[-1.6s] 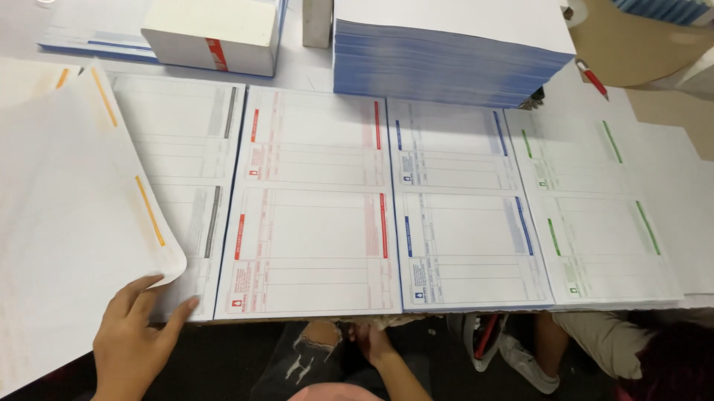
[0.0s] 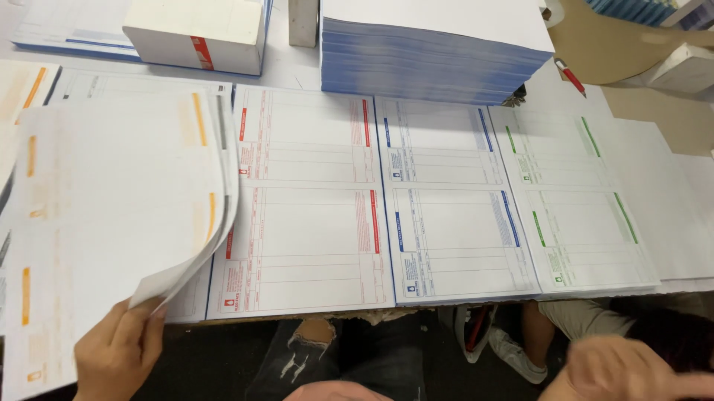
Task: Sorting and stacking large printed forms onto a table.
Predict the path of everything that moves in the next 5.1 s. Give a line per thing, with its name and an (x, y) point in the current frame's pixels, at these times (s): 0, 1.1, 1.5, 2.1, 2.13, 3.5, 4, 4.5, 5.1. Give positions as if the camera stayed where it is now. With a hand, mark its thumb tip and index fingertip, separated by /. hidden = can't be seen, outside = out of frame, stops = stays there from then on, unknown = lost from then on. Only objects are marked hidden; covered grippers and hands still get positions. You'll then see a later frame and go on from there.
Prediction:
bundle of orange-topped printed forms: (117, 223) (318, 179) (316, 169) (306, 176) (305, 175) (329, 177) (324, 209) (452, 180) (455, 177)
set of orange-topped printed forms: hidden hidden hidden hidden hidden outside (96, 208) (104, 197) (267, 189)
left hand: (164, 309)/(155, 300) (284, 286)/(294, 268) (285, 300)/(288, 280) (285, 279)/(276, 273) (281, 278)/(273, 271) (101, 270)/(104, 264) (166, 303)/(163, 297) (129, 275)/(122, 274) (310, 288)/(334, 266)

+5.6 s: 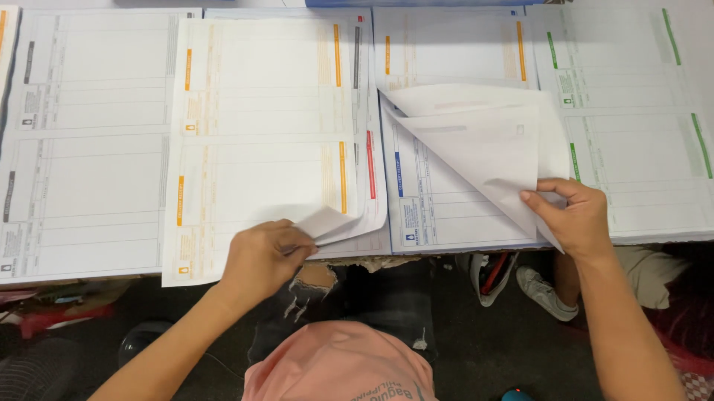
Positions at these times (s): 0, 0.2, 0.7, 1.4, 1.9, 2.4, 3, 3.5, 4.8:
bundle of orange-topped printed forms: (469, 123) (470, 120) (567, 51) (627, 115) (636, 136) (639, 120) outside (495, 129) (620, 110)
set of orange-topped printed forms: (266, 145) (267, 143) (300, 139) (434, 124) (449, 124) (450, 107) (480, 147) hidden hidden
left hand: (308, 247)/(309, 242) (300, 237)/(294, 235) (331, 247)/(361, 213) (451, 246)/(458, 233) (478, 215)/(469, 211) (472, 191)/(462, 185) (454, 276)/(475, 258) (486, 243)/(491, 236) (603, 229)/(612, 221)
right hand: (524, 195)/(526, 187) (512, 199)/(521, 195) (591, 156)/(564, 136) (659, 223)/(657, 222) (647, 230)/(655, 232) (677, 207)/(679, 200) (667, 175)/(676, 184) (510, 245)/(510, 226) (648, 239)/(653, 218)

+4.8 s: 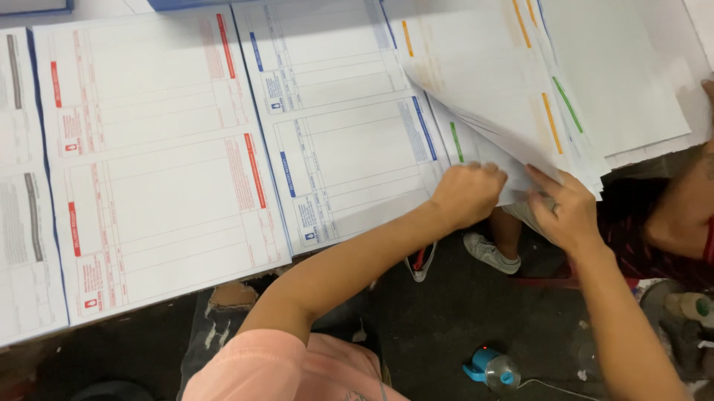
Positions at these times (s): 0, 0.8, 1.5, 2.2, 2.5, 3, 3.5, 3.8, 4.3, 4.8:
bundle of orange-topped printed forms: (491, 78) (547, 44) (508, 41) (458, 114) (466, 115) (458, 116) (462, 117) (467, 111) (484, 112) (493, 119)
left hand: (497, 191)/(504, 182) (478, 191)/(477, 162) (479, 216)/(479, 174) outside outside outside outside outside (24, 329)/(8, 311) outside
right hand: (535, 193)/(535, 173) (586, 113)/(580, 114) (548, 110)/(513, 92) (468, 172)/(492, 133) (478, 175)/(485, 159) (474, 182)/(455, 169) (482, 185)/(469, 173) (482, 185)/(470, 172) (476, 191)/(463, 177) (472, 187)/(461, 175)

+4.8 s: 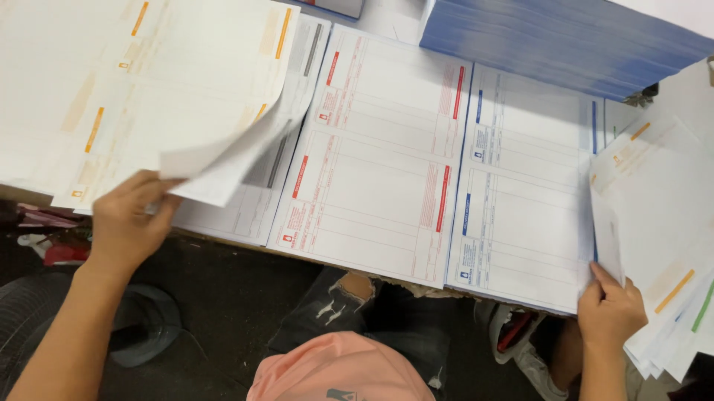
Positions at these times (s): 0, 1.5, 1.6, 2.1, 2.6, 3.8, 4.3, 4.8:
bundle of orange-topped printed forms: (658, 234) (682, 222) (672, 223) (682, 226) (694, 209) outside outside outside
set of orange-topped printed forms: (178, 95) (366, 138) (366, 144) (384, 144) (427, 152) (417, 152) (520, 181) (546, 187)
left hand: (178, 192)/(179, 186) (388, 265)/(389, 261) (393, 263)/(391, 256) (381, 231)/(377, 222) (437, 257)/(455, 244) (383, 268)/(400, 248) (516, 297)/(524, 288) (544, 249)/(530, 242)
right hand: (600, 284)/(594, 268) (597, 280)/(595, 267) (597, 281)/(594, 267) (599, 280)/(597, 266) (631, 285)/(633, 271) outside outside outside

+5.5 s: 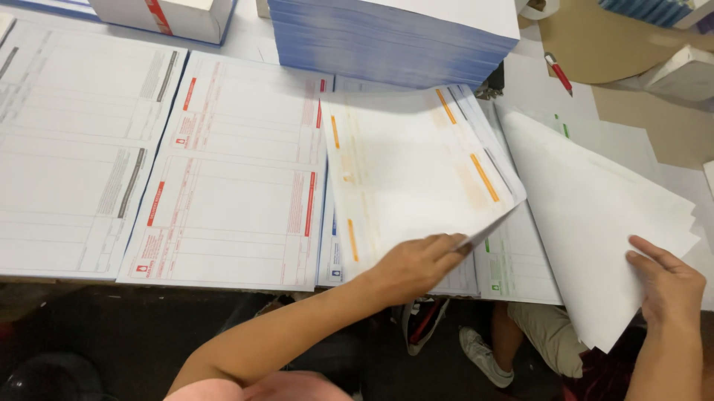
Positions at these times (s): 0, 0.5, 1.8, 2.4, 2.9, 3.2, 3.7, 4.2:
bundle of orange-topped printed forms: (591, 217) hidden (524, 197) (523, 185) (519, 205) (516, 207) (494, 204) (490, 197)
set of orange-topped printed forms: (415, 178) (469, 190) hidden hidden hidden hidden hidden hidden
left hand: (450, 261)/(468, 247) (486, 299)/(504, 292) (503, 279)/(505, 274) (266, 283)/(267, 259) outside unknown

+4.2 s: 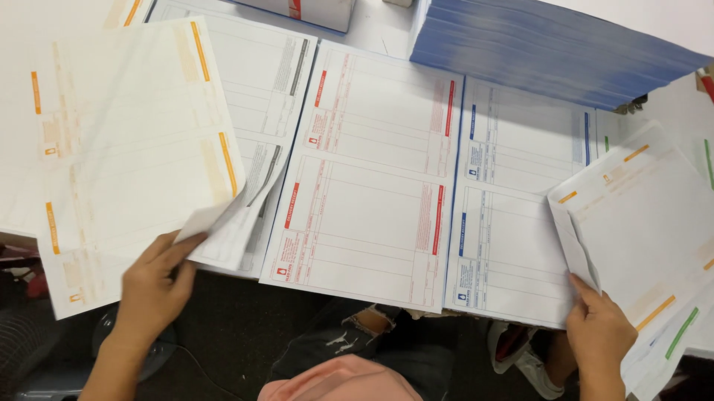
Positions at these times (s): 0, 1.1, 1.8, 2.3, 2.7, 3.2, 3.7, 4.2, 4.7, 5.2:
bundle of orange-topped printed forms: (641, 234) (670, 243) (689, 262) outside outside outside (701, 282) outside (671, 233) outside
set of orange-topped printed forms: (134, 156) (390, 175) (404, 197) (526, 213) (529, 213) (528, 208) (581, 209) (632, 222) (596, 271) hidden
left hand: (194, 264)/(203, 233) (422, 304)/(407, 284) (404, 284)/(403, 271) (522, 327)/(540, 314) (540, 308)/(540, 306) (541, 277)/(528, 279) (586, 291)/(641, 274) (634, 334)/(649, 334) (624, 328)/(621, 325) (537, 330)/(566, 299)
right hand: (582, 299)/(572, 280) (590, 299)/(581, 277) (664, 316)/(675, 294) outside outside outside outside outside (672, 346)/(681, 343) outside

